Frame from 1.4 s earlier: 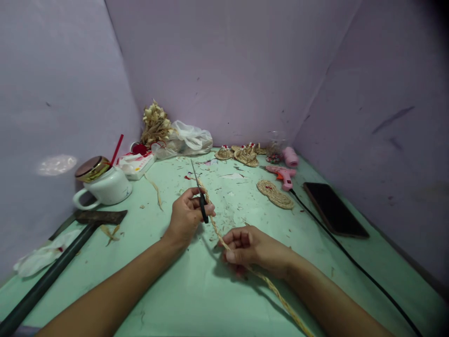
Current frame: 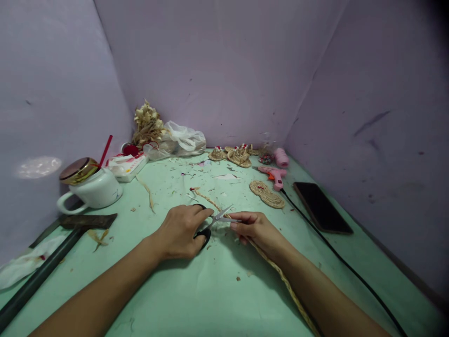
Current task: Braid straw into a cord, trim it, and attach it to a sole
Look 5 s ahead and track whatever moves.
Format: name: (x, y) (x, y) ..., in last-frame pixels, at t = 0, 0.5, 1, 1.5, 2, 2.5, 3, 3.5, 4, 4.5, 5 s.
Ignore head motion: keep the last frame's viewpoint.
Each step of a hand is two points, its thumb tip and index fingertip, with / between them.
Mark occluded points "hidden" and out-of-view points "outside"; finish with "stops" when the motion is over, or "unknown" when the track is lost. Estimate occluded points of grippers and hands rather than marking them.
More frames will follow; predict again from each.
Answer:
black-handled scissors: (212, 221) (214, 224) (213, 223) (208, 210) (197, 197) (205, 206) (212, 219) stops
braided straw cord: (249, 240) (250, 241) (250, 242) (249, 240) (238, 252) (235, 256) (245, 238) (247, 236) (246, 238) (247, 237) (246, 233)
left hand: (201, 234)/(214, 214) (200, 237)/(217, 219) (197, 235)/(214, 226) (202, 224)/(210, 211) (211, 207)/(203, 197) (213, 217)/(209, 206) (201, 232)/(213, 216) (198, 233)/(213, 214) (195, 232)/(213, 218) (198, 228)/(213, 210) (197, 229)/(214, 211)
right hand: (229, 227)/(223, 220) (229, 231)/(223, 225) (229, 230)/(223, 226) (229, 227)/(221, 219) (215, 231)/(213, 233) (214, 235)/(214, 237) (227, 221)/(226, 220) (231, 224)/(227, 217) (230, 225)/(227, 220) (231, 221)/(226, 214) (236, 230)/(224, 218)

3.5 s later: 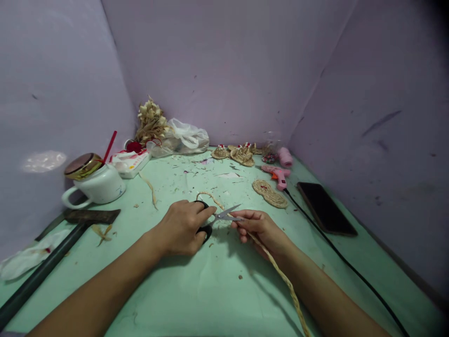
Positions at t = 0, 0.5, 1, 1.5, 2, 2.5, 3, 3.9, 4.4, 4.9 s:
black-handled scissors: (215, 218) (214, 219) (212, 214) (214, 216) (214, 218) (207, 200) (204, 196) (190, 189) (194, 193) (199, 192)
braided straw cord: (250, 235) (249, 237) (250, 235) (249, 232) (250, 234) (250, 233) (250, 238) (245, 239) (234, 256) (234, 254)
left hand: (201, 230)/(216, 212) (197, 230)/(216, 216) (200, 226)/(215, 208) (199, 227)/(216, 209) (197, 226)/(216, 212) (203, 217)/(212, 204) (212, 214)/(209, 199) (203, 197)/(197, 187) (207, 202)/(198, 191) (214, 204)/(203, 191)
right hand: (234, 222)/(229, 215) (233, 224)/(230, 219) (234, 219)/(229, 213) (239, 229)/(227, 216) (240, 232)/(224, 218) (236, 227)/(226, 219) (232, 225)/(228, 219) (228, 227)/(227, 223) (215, 237)/(214, 234) (216, 233)/(213, 237)

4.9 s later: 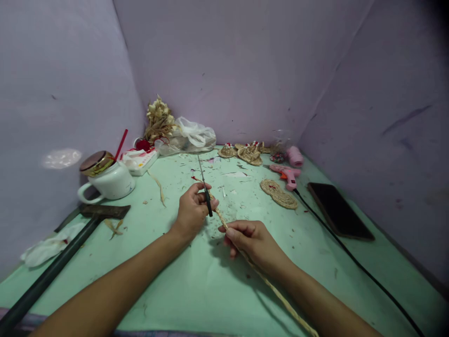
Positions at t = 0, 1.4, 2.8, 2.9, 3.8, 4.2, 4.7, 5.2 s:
black-handled scissors: (206, 190) (222, 213) (222, 219) (223, 217) (217, 209) (220, 212) (219, 211) (217, 206)
braided straw cord: (242, 253) (256, 243) (259, 244) (259, 243) (260, 239) stops
left hand: (222, 202)/(210, 189) (207, 222)/(221, 208) (203, 227)/(224, 214) (203, 225)/(224, 214) (201, 217)/(216, 204) (204, 223)/(218, 207) (204, 221)/(218, 205) (202, 218)/(217, 204)
right hand: (224, 232)/(220, 235) (241, 216)/(239, 215) (239, 230)/(233, 224) (239, 228)/(235, 222) (243, 222)/(237, 212) (245, 221)/(243, 213) (255, 219)/(247, 213) (252, 219)/(247, 215)

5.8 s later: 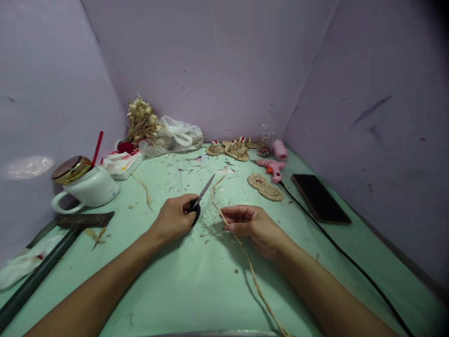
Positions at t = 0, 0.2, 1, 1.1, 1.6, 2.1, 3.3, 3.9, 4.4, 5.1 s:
black-handled scissors: (199, 198) (200, 197) (197, 197) (196, 197) (198, 197) (205, 209) (205, 209) (202, 198) (209, 211) (208, 212)
braided straw cord: (238, 240) (233, 242) (221, 242) (221, 244) (242, 232) (249, 233) (247, 234) stops
left hand: (200, 212)/(202, 202) (212, 208)/(207, 199) (210, 207)/(203, 196) (209, 206)/(202, 195) (192, 210)/(197, 194) (191, 217)/(203, 203) (188, 217)/(204, 203) (193, 214)/(203, 198) (196, 225)/(208, 206) (193, 225)/(210, 207)
right hand: (229, 230)/(222, 212) (221, 234)/(219, 217) (217, 242)/(214, 237) (218, 243)/(215, 239) (230, 217)/(228, 209) (236, 212)/(232, 204) (234, 212)/(231, 205) stops

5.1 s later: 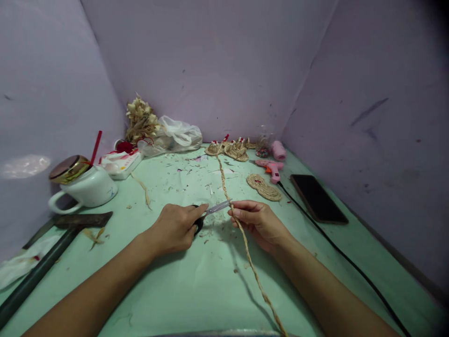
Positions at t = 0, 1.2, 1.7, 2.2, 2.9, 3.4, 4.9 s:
black-handled scissors: (207, 213) (180, 189) (187, 193) (196, 197) (194, 198) (201, 198) (186, 194)
braided straw cord: (243, 234) (222, 241) (217, 247) (216, 256) (223, 248) (237, 240) (231, 236)
left hand: (192, 225)/(210, 207) (195, 194)/(185, 185) (199, 203)/(191, 189) (204, 210)/(199, 197) (201, 207)/(196, 195) (203, 216)/(205, 201) (198, 199)/(193, 191)
right hand: (231, 211)/(232, 205) (221, 244)/(219, 237) (215, 249)/(206, 244) (207, 254)/(203, 253) (211, 236)/(211, 238) (225, 219)/(223, 220) (221, 225)/(220, 228)

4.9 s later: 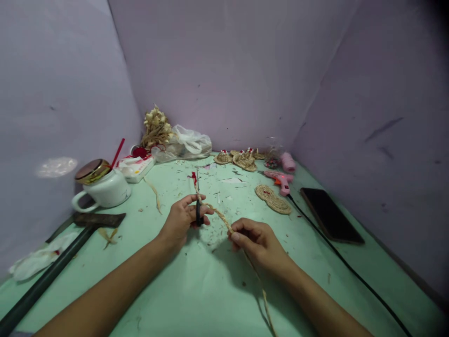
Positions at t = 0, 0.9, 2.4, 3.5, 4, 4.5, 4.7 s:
black-handled scissors: (198, 200) (186, 202) stops
braided straw cord: (241, 246) (230, 244) (225, 260) (233, 258) (236, 261) stops
left hand: (210, 206)/(204, 198) (214, 213)/(215, 212) (215, 209)/(206, 215) (215, 203)/(209, 212) (215, 205)/(218, 205) (223, 217)/(220, 225) (221, 215)/(217, 224)
right hand: (231, 234)/(230, 237) (222, 241)/(224, 242) (216, 259)/(229, 281) (221, 235)/(211, 240) (220, 245)/(220, 242) (220, 251)/(219, 251) (217, 249)/(217, 250)

